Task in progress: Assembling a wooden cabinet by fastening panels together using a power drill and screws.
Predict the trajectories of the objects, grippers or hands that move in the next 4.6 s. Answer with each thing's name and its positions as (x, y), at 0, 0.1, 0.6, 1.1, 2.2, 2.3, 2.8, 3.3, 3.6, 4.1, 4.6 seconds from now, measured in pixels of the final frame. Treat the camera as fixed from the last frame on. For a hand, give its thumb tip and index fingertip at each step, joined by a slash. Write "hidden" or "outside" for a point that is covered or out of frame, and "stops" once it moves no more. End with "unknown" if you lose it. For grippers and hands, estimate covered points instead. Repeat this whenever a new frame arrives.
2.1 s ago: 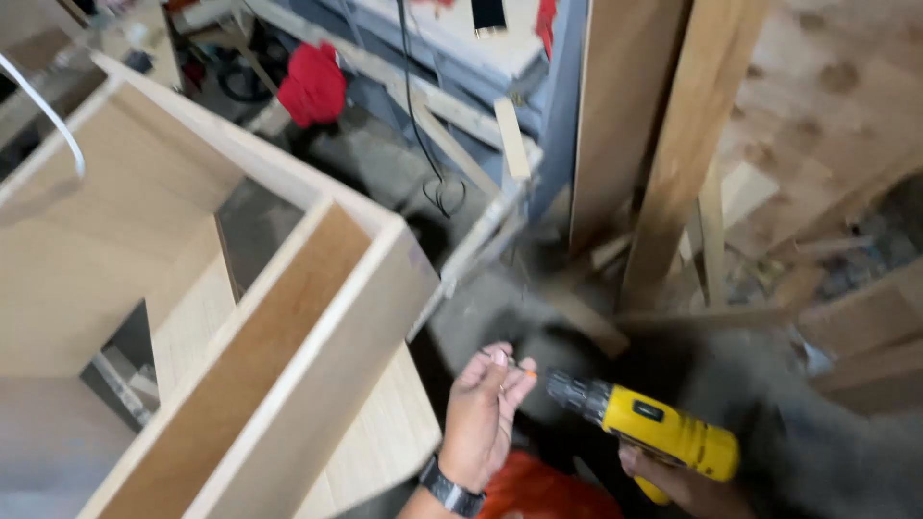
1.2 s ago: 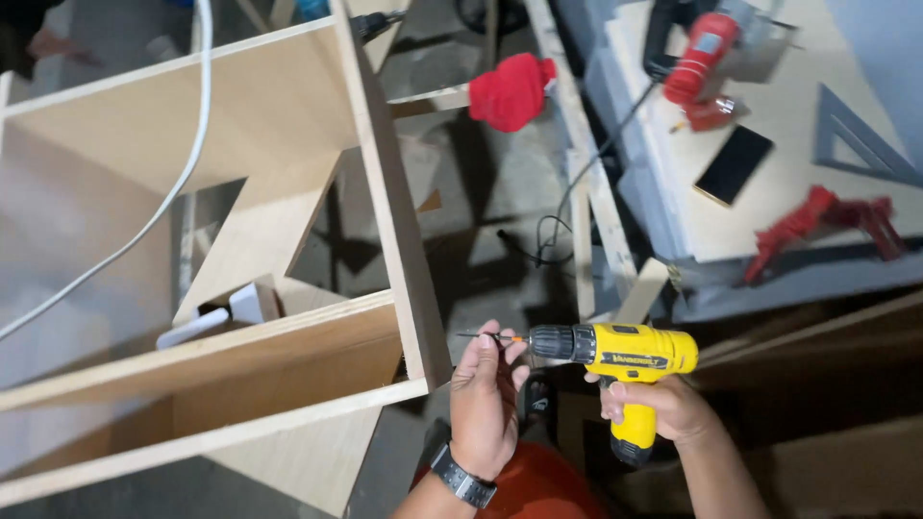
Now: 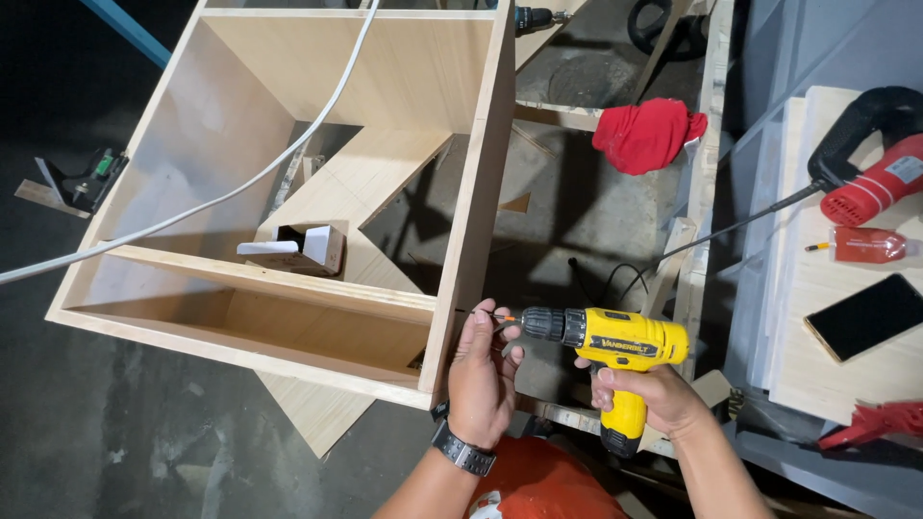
yellow cordless drill: (620, 347) (621, 349) (621, 352) (617, 352) (610, 345) (611, 344) (601, 347) (595, 341) (595, 341) (597, 341) (618, 335)
left hand: (480, 315)/(493, 302) (479, 316)/(492, 303) (477, 318)/(491, 309) (415, 344)/(430, 331) (422, 312)/(400, 308) (422, 312)/(400, 309) (422, 312)/(398, 312) (421, 311)/(402, 310) (422, 311)/(400, 310) (425, 314)/(407, 305) (432, 314)/(437, 295)
right hand: (599, 379)/(585, 360) (598, 380)/(586, 361) (593, 386)/(588, 373) (588, 382)/(578, 361) (575, 376)/(579, 370) (574, 375)/(578, 372) (565, 373)/(569, 369) (560, 363)/(553, 356) (559, 365)/(550, 357) (564, 365)/(557, 352) (581, 358)/(572, 343)

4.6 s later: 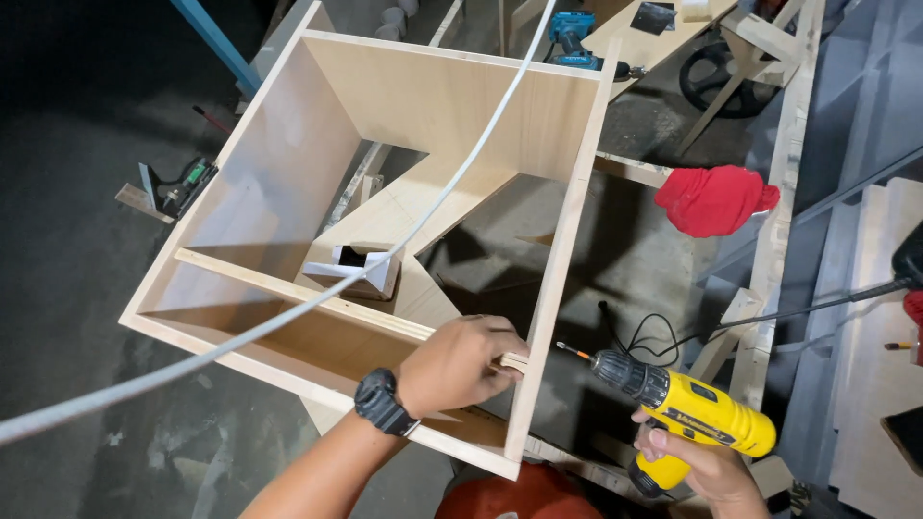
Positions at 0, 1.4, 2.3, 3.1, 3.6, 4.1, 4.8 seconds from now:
yellow cordless drill: (695, 417) (667, 445) (701, 505) (686, 498) (675, 471) (658, 434) (663, 427)
left hand: (519, 378)/(526, 359) (507, 372)/(518, 357) (498, 365)/(514, 356) (502, 362)/(515, 361) (490, 373)/(510, 355) (493, 367)/(505, 361) (490, 369)/(492, 377)
right hand: (652, 435)/(641, 416) (623, 458)/(610, 436) outside/(638, 496) outside/(627, 495) (634, 494)/(619, 472) (623, 460)/(612, 435) (624, 451)/(613, 431)

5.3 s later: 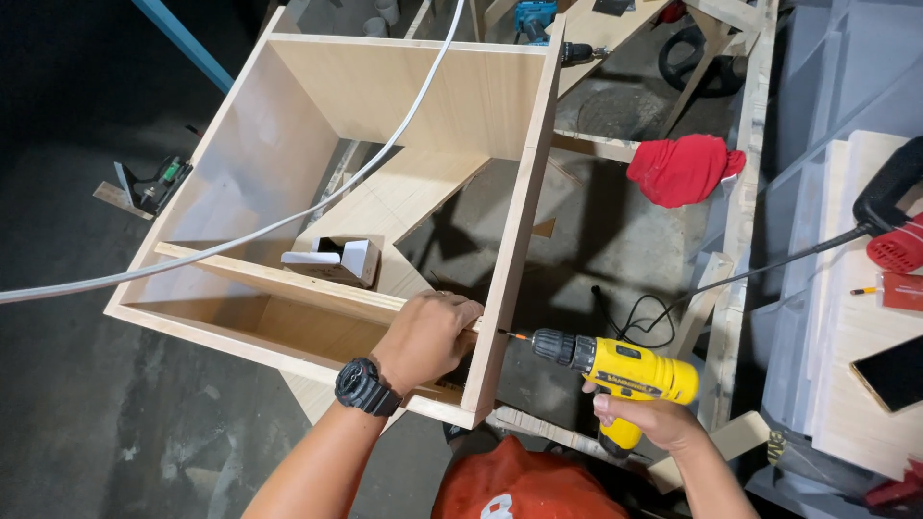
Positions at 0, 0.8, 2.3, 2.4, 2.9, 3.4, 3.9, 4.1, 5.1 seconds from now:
yellow cordless drill: (633, 376) (655, 372) (651, 429) (651, 432) (648, 497) outside outside outside (171, 511)
left hand: (454, 328)/(454, 335) (456, 329)/(453, 335) (443, 326)/(485, 317) (445, 324)/(486, 316) (428, 375)/(440, 370) outside (205, 503)/(238, 517) outside (182, 453)/(221, 460)
right hand: (596, 402)/(589, 387) (617, 394)/(617, 379) (613, 450)/(600, 422) (613, 454)/(599, 423) outside/(582, 484) outside outside (385, 424)/(393, 391) (473, 330)/(484, 317)

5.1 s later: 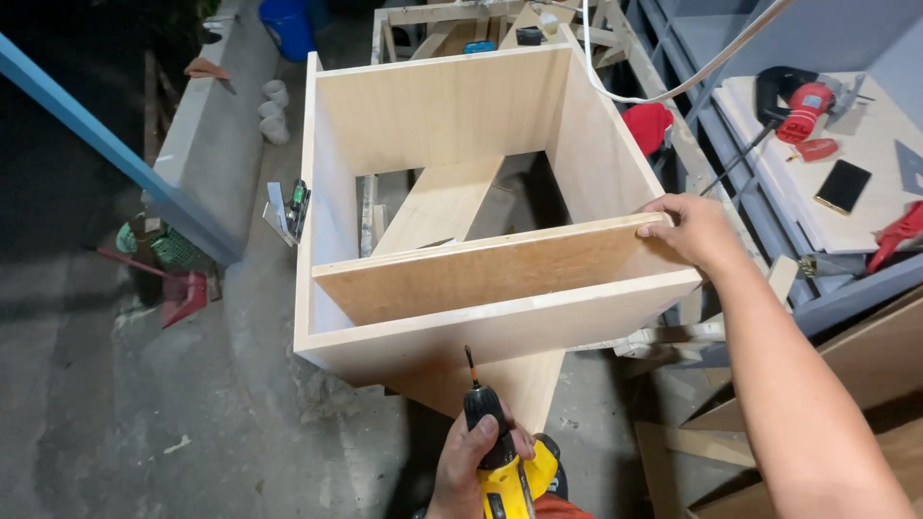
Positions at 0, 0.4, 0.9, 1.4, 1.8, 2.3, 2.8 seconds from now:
yellow cordless drill: (505, 483) (462, 498) outside (357, 399) (407, 359) (405, 360) (454, 347)
left hand: (492, 416)/(512, 421) (453, 433)/(476, 456) (307, 486)/(355, 510) (314, 338)/(371, 343) (408, 364)/(411, 321) (415, 365)/(408, 316) (457, 243)/(438, 289)
right hand: (643, 230)/(642, 219) (580, 283)/(582, 265) (375, 503)/(364, 455) (364, 426)/(381, 394) (407, 356)/(441, 368) (414, 351)/(416, 347) (432, 334)/(446, 328)

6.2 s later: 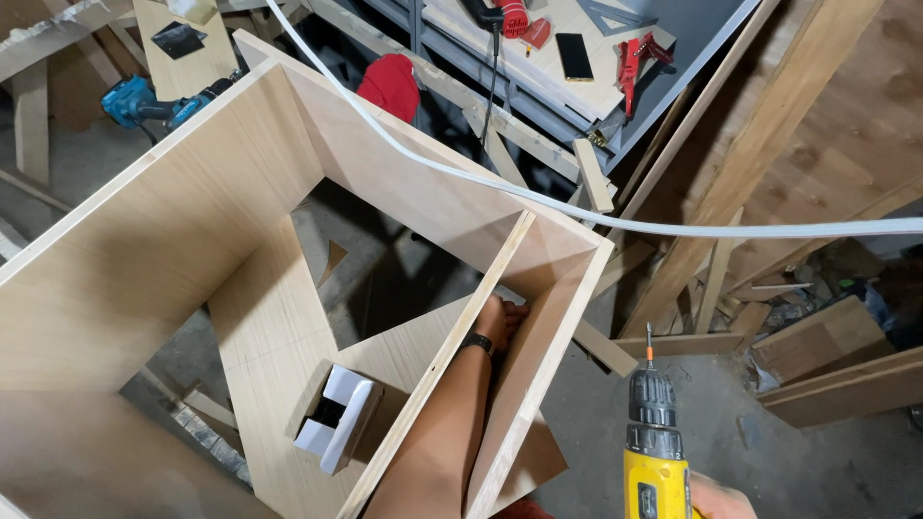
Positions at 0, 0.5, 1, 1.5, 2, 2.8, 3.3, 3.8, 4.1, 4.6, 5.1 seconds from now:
yellow cordless drill: hidden hidden (629, 466) (626, 447) (610, 403) outside outside outside outside (670, 497) (593, 445)
left hand: (500, 295)/(522, 304) (514, 301)/(506, 298) (505, 326)/(507, 314) (512, 315)/(505, 328) (496, 378)/(506, 386) outside outside outside outside outside outside

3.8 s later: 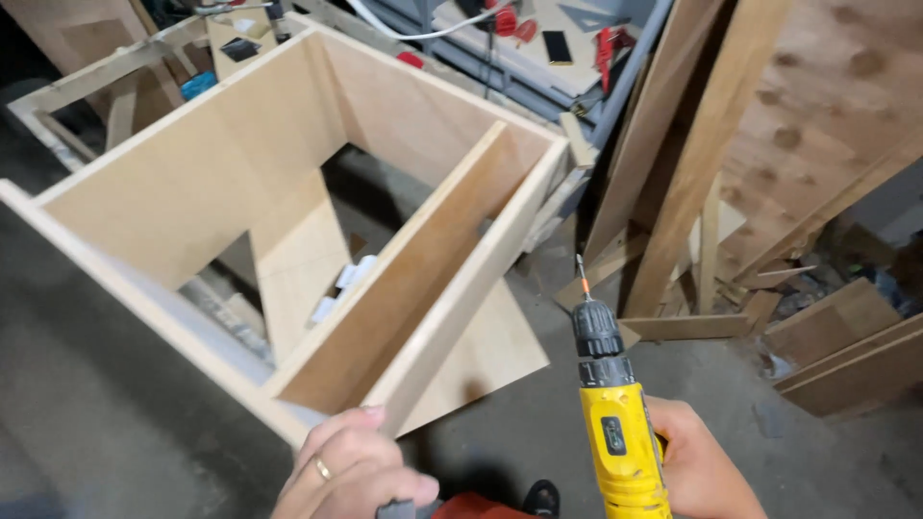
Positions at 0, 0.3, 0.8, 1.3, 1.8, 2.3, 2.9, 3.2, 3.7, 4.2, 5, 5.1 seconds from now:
yellow cordless drill: (620, 432) (693, 402) (640, 368) (551, 274) (286, 275) (296, 281) stops
combination square with green level: (401, 509) (580, 400) (547, 313) (312, 482) (166, 413) (261, 442) (432, 413) (663, 261) (777, 169) (648, 47) (483, 109) (481, 116)
left hand: (396, 475)/(427, 491) (662, 412)/(600, 356) (611, 318)/(567, 281) (343, 435)/(351, 440) (158, 400)/(210, 381) (288, 452)/(284, 402) (452, 409)/(426, 363) (707, 249)/(655, 244) (853, 146)/(788, 116) (598, 90)/(577, 82) (507, 167)/(482, 136) (503, 167)/(480, 142)
right hand: (600, 465)/(629, 456) (681, 454)/(678, 423) (663, 401)/(651, 385) (589, 291)/(585, 283) (322, 280)/(327, 264) (328, 299)/(322, 273) (338, 269)/(319, 259) (682, 290)/(650, 297) (815, 186)/(769, 178) (660, 98)/(652, 42) (517, 123)/(480, 99) (515, 129)/(477, 106)

